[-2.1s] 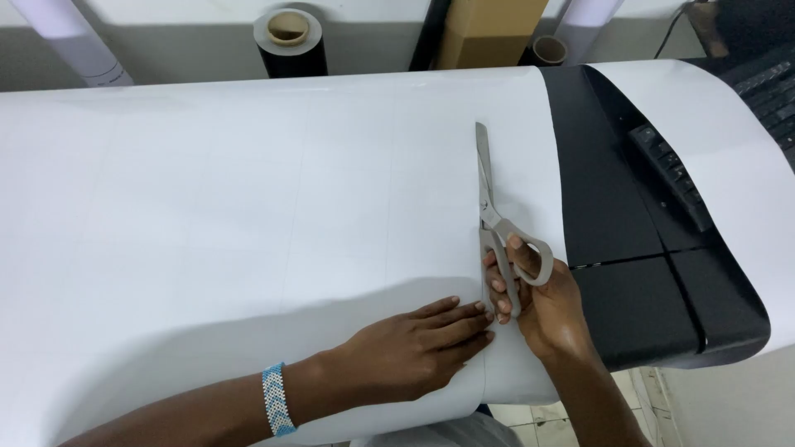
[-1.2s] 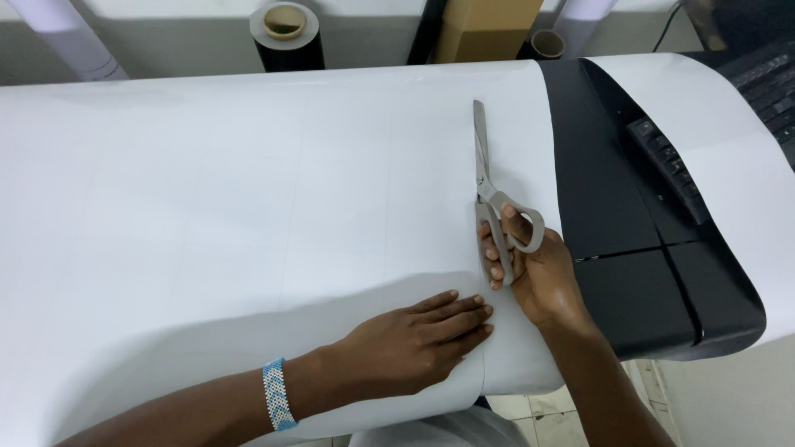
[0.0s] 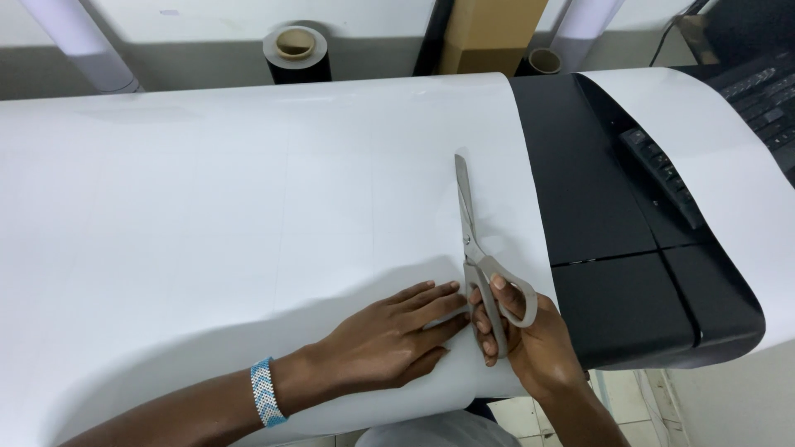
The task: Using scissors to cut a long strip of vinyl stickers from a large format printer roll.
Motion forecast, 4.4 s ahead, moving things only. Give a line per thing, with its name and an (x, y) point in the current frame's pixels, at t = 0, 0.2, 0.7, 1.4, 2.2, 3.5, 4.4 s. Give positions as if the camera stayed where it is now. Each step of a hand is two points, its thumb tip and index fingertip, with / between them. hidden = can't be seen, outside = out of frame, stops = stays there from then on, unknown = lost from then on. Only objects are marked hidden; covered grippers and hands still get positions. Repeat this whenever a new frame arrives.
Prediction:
grey scissors: (476, 257) (477, 254) (478, 253) (475, 249) (472, 233) (463, 202) (461, 188)
right hand: (499, 276)/(472, 304) (502, 272)/(473, 302) (506, 270)/(478, 300) (505, 269)/(473, 299) (501, 250)/(472, 279) (485, 213)/(463, 241) (477, 195)/(460, 228)

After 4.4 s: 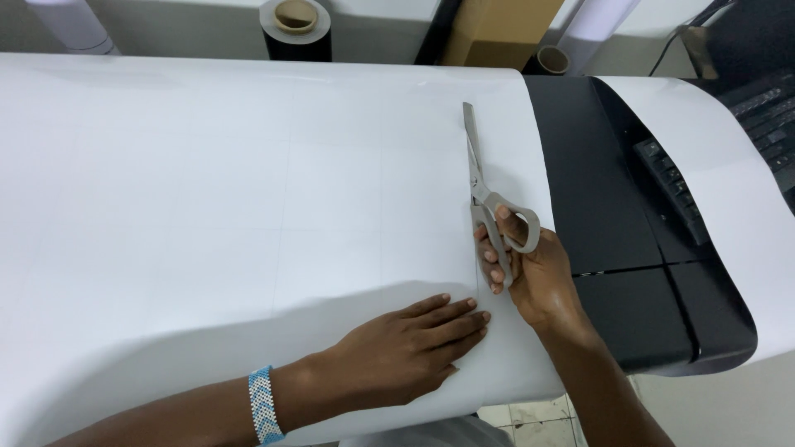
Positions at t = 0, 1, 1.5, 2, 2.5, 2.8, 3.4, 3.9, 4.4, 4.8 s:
grey scissors: (483, 195) (473, 264) (463, 268) (465, 268) (464, 266) (465, 265) (461, 255) (459, 249) (456, 241) (454, 231)
large white vinyl sheet: (268, 245) (251, 255) (236, 265) (236, 264) stops
left hand: (454, 367)/(486, 331) (463, 439)/(493, 409) (440, 365)/(475, 350) (453, 400)/(487, 353) (454, 393)/(485, 354) stops
right hand: (503, 205)/(478, 237) (493, 290)/(469, 317) (490, 293)/(464, 321) (497, 287)/(468, 323) (492, 289)/(468, 319) (496, 288)/(468, 318) (493, 278)/(466, 310) (489, 271)/(463, 300) (485, 260)/(457, 291) (481, 250)/(455, 280)

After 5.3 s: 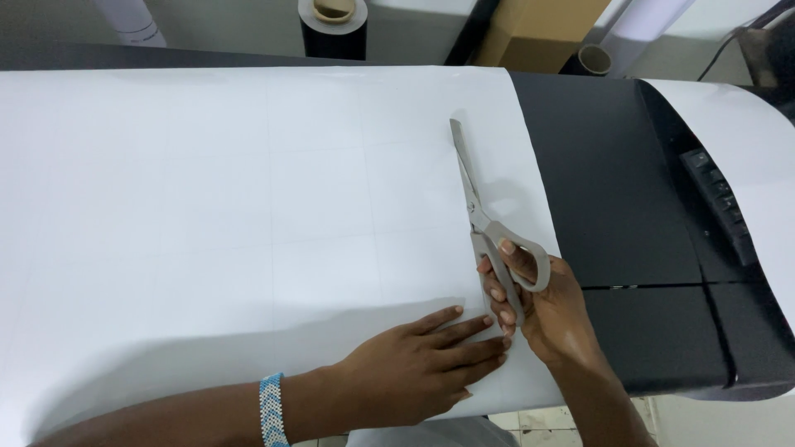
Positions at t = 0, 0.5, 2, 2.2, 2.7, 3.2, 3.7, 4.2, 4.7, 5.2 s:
grey scissors: (482, 222) (480, 211) (481, 178) (478, 176) (469, 171) (493, 223) (499, 222) (496, 218) (495, 203) (492, 189)
large white vinyl sheet: (268, 245) (269, 245) (277, 250) (274, 251) (260, 235) (275, 262) stops
left hand: (469, 397)/(506, 357) (468, 397)/(505, 359) (479, 399)/(513, 360) (476, 399)/(510, 359) (439, 262)/(457, 213) (466, 320)/(480, 271) (475, 351)/(509, 311) stops
right hand: (507, 242)/(481, 272) (505, 226)/(477, 260) (502, 187)/(480, 222) (500, 188)/(476, 220) (489, 185)/(466, 216) (508, 242)/(489, 271) (529, 239)/(500, 272) (524, 238)/(495, 265) (518, 219)/(493, 249) (515, 200)/(489, 232)

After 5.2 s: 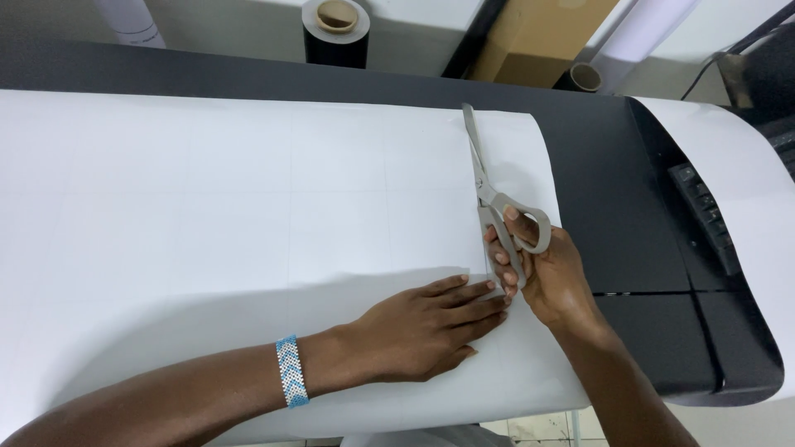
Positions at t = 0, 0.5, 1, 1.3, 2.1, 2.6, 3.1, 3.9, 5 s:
grey scissors: (488, 197) (487, 189) (485, 182) (479, 175) (439, 180) stops
large white vinyl sheet: (278, 264) (279, 263) (272, 260) (261, 256) stops
narrow white vinyl strip: hidden hidden hidden hidden (527, 233) (533, 263) (574, 260) (605, 242) (639, 247)
left hand: (474, 352)/(505, 314) (474, 353)/(506, 315) (476, 355)/(506, 316) (477, 358)/(507, 318) (479, 355)/(507, 318) (488, 352)/(512, 318) (499, 346)/(531, 323) (508, 340)/(538, 319) (597, 315)/(611, 274)
right hand: (513, 207)/(487, 239) (505, 199)/(484, 229) (496, 201)/(485, 225) (474, 228)/(485, 246) (518, 254)/(517, 247) (529, 323)/(587, 294) (599, 289)/(600, 286) (603, 168)/(607, 156) (595, 224)/(585, 204)

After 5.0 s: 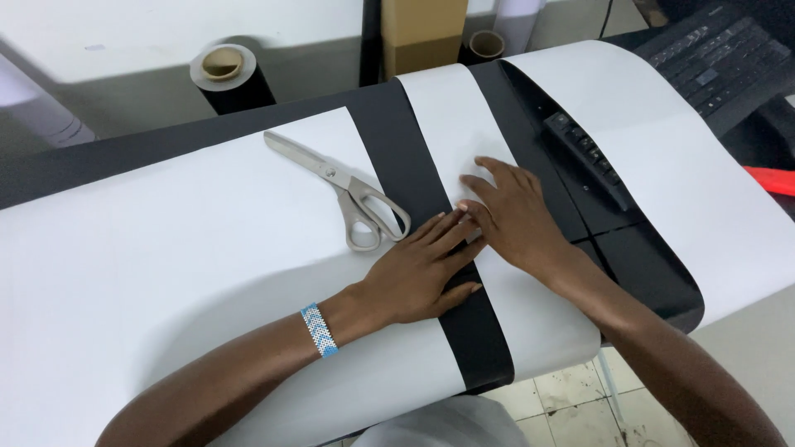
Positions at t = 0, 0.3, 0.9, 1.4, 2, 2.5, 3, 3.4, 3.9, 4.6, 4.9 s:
grey scissors: (343, 183) (343, 183) (343, 183) (364, 161) (370, 157) (365, 186) (364, 258) (362, 231) (365, 232) (387, 224) (368, 229)
large white vinyl sheet: (211, 304) (211, 304) (211, 304) (211, 304) (193, 302) (171, 301) (187, 285) (201, 283) (184, 305) (179, 304) (172, 305)
narrow white vinyl strip: (503, 211) (529, 215) (543, 194) stops
left hand: (477, 288)/(488, 243) (473, 287)/(491, 247) (484, 275)/(489, 246) (500, 322)/(483, 331) (348, 369)/(307, 297) (324, 315)/(299, 247) (268, 184)/(243, 136) (246, 134)/(231, 97) (308, 334)/(276, 274) (220, 190)/(201, 143) (225, 184)/(211, 149)
right hand: (465, 198)/(461, 179) (464, 171)/(472, 132) (409, 186)/(402, 183) (379, 205)/(387, 190) (374, 203)/(392, 192) (376, 227)/(389, 219) (398, 356)/(385, 314) (386, 300)/(386, 265) (391, 297)/(386, 272) (406, 305)/(409, 278) (392, 302)/(398, 274)

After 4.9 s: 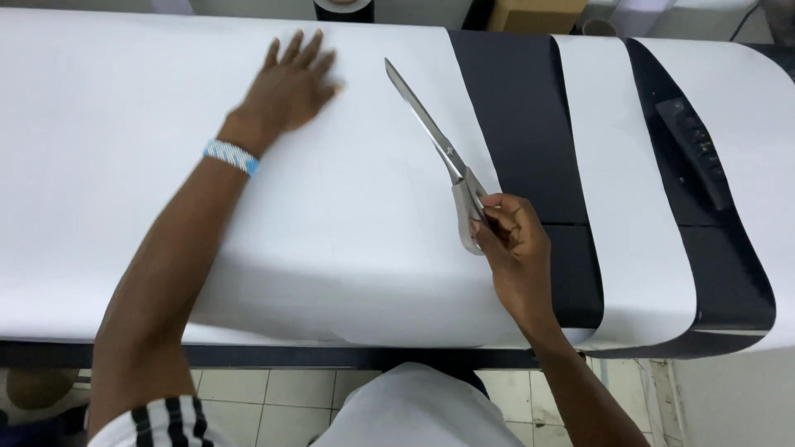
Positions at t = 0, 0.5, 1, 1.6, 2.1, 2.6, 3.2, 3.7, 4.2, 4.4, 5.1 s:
grey scissors: (455, 165) (458, 170) (540, 278) (558, 264) (566, 266) (490, 266) (484, 229) (482, 217) (484, 196) (475, 211) (480, 223)
large white vinyl sheet: (261, 184) (241, 190) (240, 238) (254, 318) (269, 277) (262, 304) (228, 305) (227, 246) (226, 288) (226, 288) (214, 284)
left hand: (339, 86)/(333, 52) (423, 272)/(398, 203) (397, 218)/(385, 168) (442, 364)/(440, 363) (374, 331)/(386, 314) (391, 361)/(385, 354) (395, 261)/(363, 205) (369, 133)/(343, 88) (401, 234)/(398, 189) (369, 370)/(387, 400) (402, 349)/(400, 346)
right hand: (472, 226)/(484, 203) (477, 230)/(487, 209) (496, 325)/(504, 307) (533, 305)/(521, 301) (540, 303)/(524, 294) (483, 311)/(488, 298) (487, 277)/(481, 266) (483, 274)/(483, 260) (474, 256)/(472, 241) (466, 259)/(470, 251) (465, 264)/(471, 258)

